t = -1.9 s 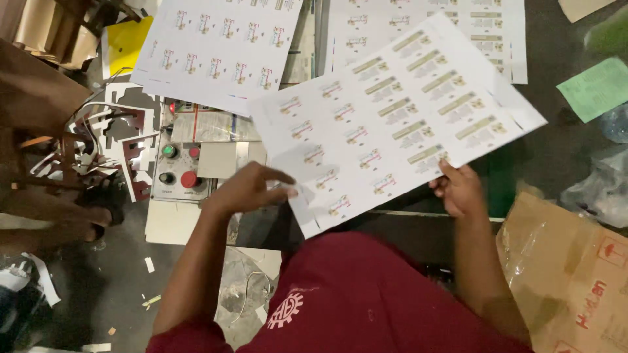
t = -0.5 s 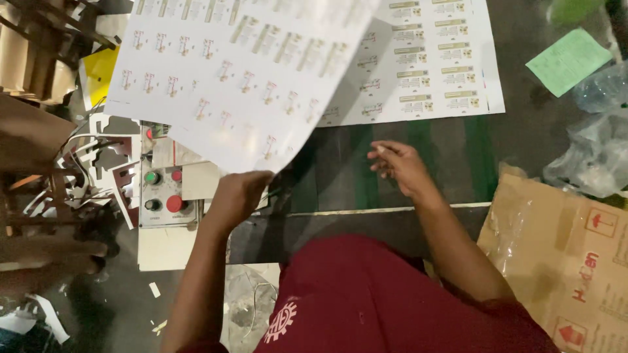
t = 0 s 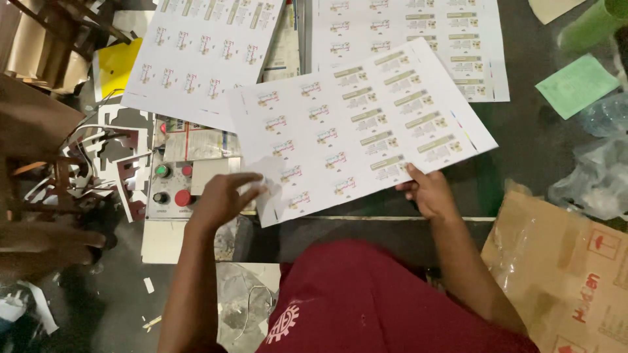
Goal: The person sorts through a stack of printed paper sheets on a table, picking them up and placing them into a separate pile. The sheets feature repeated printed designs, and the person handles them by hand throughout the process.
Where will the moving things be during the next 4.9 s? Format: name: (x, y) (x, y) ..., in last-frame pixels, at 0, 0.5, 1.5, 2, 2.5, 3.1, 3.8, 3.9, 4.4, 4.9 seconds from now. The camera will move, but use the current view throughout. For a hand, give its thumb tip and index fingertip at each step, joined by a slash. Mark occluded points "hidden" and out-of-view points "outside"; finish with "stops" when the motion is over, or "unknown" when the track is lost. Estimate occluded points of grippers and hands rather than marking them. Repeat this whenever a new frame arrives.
printed paper sheet: (358, 129) (423, 143) (444, 71) (444, 71) (444, 71) (444, 71) hidden hidden hidden hidden
printed paper sheet: (201, 54) (205, 60) (264, 78) (325, 144) (407, 144) (413, 122) (436, 75) stops
printed paper sheet: hidden hidden (196, 39) (196, 39) (196, 39) (209, 55) (308, 100) (317, 114) (362, 140) (423, 144)
left hand: (263, 191)/(261, 180) (245, 120)/(221, 117) (292, 168)/(292, 160) (270, 239)/(270, 234) (243, 125)/(220, 120) (219, 110)/(219, 117) (292, 198)/(295, 195) (289, 221)/(297, 217) (254, 164)/(249, 155) (241, 119)/(222, 125)
right hand: (410, 166)/(404, 164) (461, 201)/(459, 197) (402, 168)/(395, 165) (398, 155)/(392, 158) (453, 196)/(450, 192) (449, 172)/(445, 169) (373, 164)/(365, 159) (367, 157)/(358, 156) (422, 183)/(417, 179) (459, 207)/(456, 199)

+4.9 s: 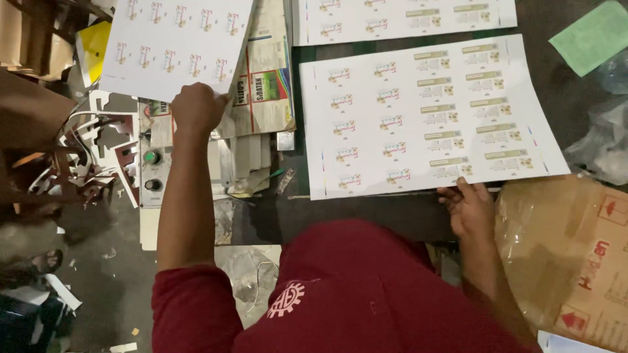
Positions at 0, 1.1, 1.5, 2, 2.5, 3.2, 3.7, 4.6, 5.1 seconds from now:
printed paper sheet: (422, 116) (410, 38) (410, 38) (410, 38) (410, 38) hidden hidden hidden hidden
printed paper sheet: (177, 41) (270, 90) (298, 118) (416, 127) (417, 101) (400, 32) stops
printed paper sheet: hidden (169, 46) (169, 46) (169, 46) (182, 45) (178, 34) (193, 50) (300, 105) (137, 104)
printed paper sheet: hidden hidden hidden hidden hidden hidden hidden (329, 177) (410, 84)
left hand: (229, 97)/(210, 106) (288, 201)/(295, 193) (267, 218)/(263, 204) (233, 96)/(205, 99) (235, 99)/(205, 99) (198, 89)/(199, 93) (232, 120)/(236, 123) (281, 190)/(272, 197) (28, 206)/(33, 207)
right hand: (461, 179)/(458, 171) (364, 131)/(356, 126) (383, 136)/(376, 134) (466, 180)/(464, 177) (449, 164)/(445, 160) (420, 155)/(413, 149) (358, 149)/(350, 147) (385, 133)/(375, 132) (436, 133)/(432, 128)

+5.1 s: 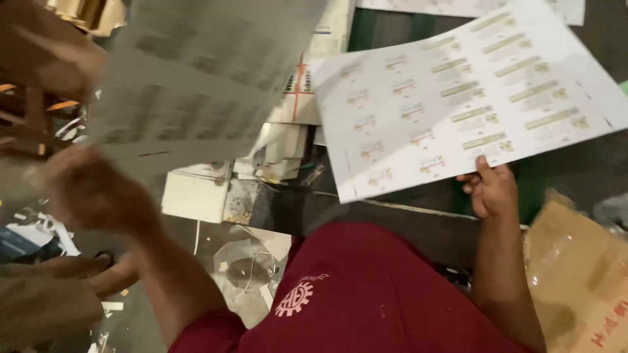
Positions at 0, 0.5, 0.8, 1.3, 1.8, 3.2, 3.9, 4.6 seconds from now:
printed paper sheet: (206, 74) (109, 87) (150, 67) (354, 77) (417, 107) (461, 57) stops
printed paper sheet: (461, 103) (471, 74) (467, 55) (511, 40) (511, 40) hidden hidden hidden
printed paper sheet: (255, 17) (255, 17) (255, 17) (255, 17) (255, 17) (257, 20) (391, 92) (444, 88)
left hand: (88, 150)/(91, 152) (55, 164)/(61, 163) (137, 170)/(134, 170) (335, 207)/(346, 195) (326, 226)/(327, 196) (272, 85)/(272, 88) (315, 220)/(323, 205) (318, 217)/(320, 197)
right hand: (478, 157)/(475, 152) (472, 125)/(469, 120) (475, 110)/(462, 114) (418, 129)/(409, 101) (452, 158)/(444, 157) (464, 125)/(455, 124) (426, 160)/(416, 156) (450, 154)/(443, 154)

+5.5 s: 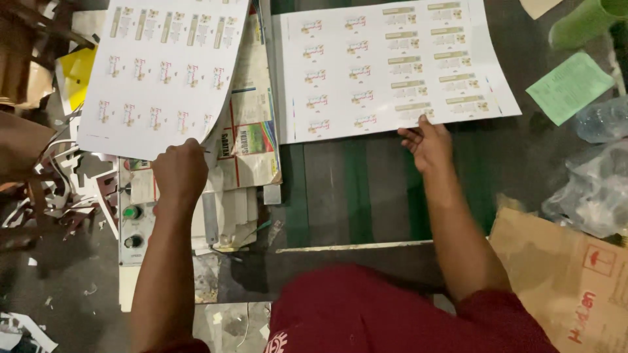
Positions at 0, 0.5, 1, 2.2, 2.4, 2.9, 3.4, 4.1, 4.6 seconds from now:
printed paper sheet: (388, 71) (382, 23) (382, 23) (382, 23) hidden hidden hidden hidden hidden
printed paper sheet: (162, 74) (133, 61) (298, 126) (378, 68) (417, 55) (417, 55) (417, 55) (417, 55) hidden
printed paper sheet: hidden hidden (157, 70) (164, 80) (200, 95) (332, 125) (410, 115) (389, 72) (378, 43)
printed paper sheet: hidden hidden hidden hidden (171, 60) (171, 60) (171, 60) (162, 73) (201, 111)
left hand: (197, 152)/(193, 157) (180, 138)/(182, 141) (287, 237)/(288, 216) (204, 163)/(207, 165) (240, 184)/(243, 180) (268, 241)/(271, 219) (226, 147)/(189, 134) (192, 154)/(192, 158) (271, 192)/(265, 190)
right hand: (422, 117)/(418, 113) (409, 83)/(403, 87) (360, 135)/(354, 135) (400, 110)/(391, 113) (381, 131)/(373, 128) (375, 147)/(368, 148) (425, 168)/(422, 163) (409, 119)/(400, 120) (346, 159)/(337, 157)

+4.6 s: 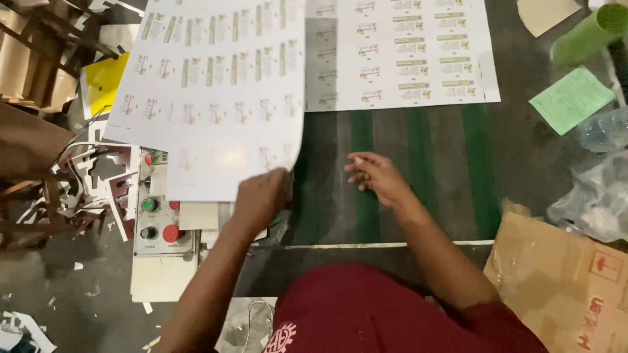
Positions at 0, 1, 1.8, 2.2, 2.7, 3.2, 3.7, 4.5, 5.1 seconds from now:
printed paper sheet: (235, 98) (414, 123) (397, 41) stops
printed paper sheet: (147, 69) (193, 72) (211, 66) (340, 142) (387, 147) (414, 138) (403, 102) (371, 63) (371, 63)
printed paper sheet: hidden hidden hidden (199, 74) (199, 74) (202, 85) (200, 78) (214, 105) (227, 141)
left hand: (287, 185)/(282, 183) (237, 147)/(219, 146) (231, 151)/(228, 155) (308, 257)/(315, 240) (242, 177)/(237, 166) (234, 153)/(234, 155) (228, 153)/(230, 154) (250, 177)/(248, 178) (277, 228)/(276, 224)
right hand: (358, 159)/(350, 158) (442, 175)/(438, 173) (405, 164)/(398, 160) (375, 165)/(363, 162) (428, 185)/(424, 180) (444, 186)/(442, 181) (426, 146)/(417, 146) (328, 160)/(322, 157) (303, 137)/(293, 151)

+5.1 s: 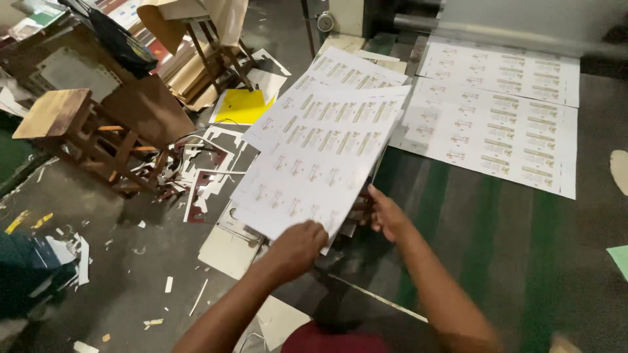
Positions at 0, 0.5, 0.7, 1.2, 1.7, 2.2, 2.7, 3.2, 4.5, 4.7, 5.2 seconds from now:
printed paper sheet: (319, 162) (313, 223) (332, 209) (477, 190) (486, 154) (482, 107) (482, 107) (482, 107) hidden hidden hidden
printed paper sheet: hidden (336, 121) (336, 121) (311, 153) (331, 133) (374, 143) (453, 209) (476, 164) (473, 100) stops
printed paper sheet: (348, 71) (348, 71) (348, 71) (348, 71) (348, 71) (348, 71) (348, 71) (341, 79) (429, 188) (481, 196) (496, 169)
left hand: (321, 247)/(321, 243) (342, 318)/(341, 310) (345, 319)/(341, 309) (332, 243)/(308, 209) (294, 218)/(295, 210) (314, 264)/(335, 241) (337, 229)/(340, 209) (311, 161)/(309, 163) (337, 237)/(338, 228) (322, 168)/(315, 157) (319, 156)/(316, 158)
right hand: (371, 188)/(356, 197) (369, 217)/(370, 225) (390, 220)/(386, 222) (476, 244)/(475, 239) (483, 195)/(476, 193) (434, 203)/(426, 197) (475, 261)/(472, 257) (480, 217)/(476, 214) (461, 254)/(456, 252) (497, 275)/(494, 271) (494, 239)/(489, 236)

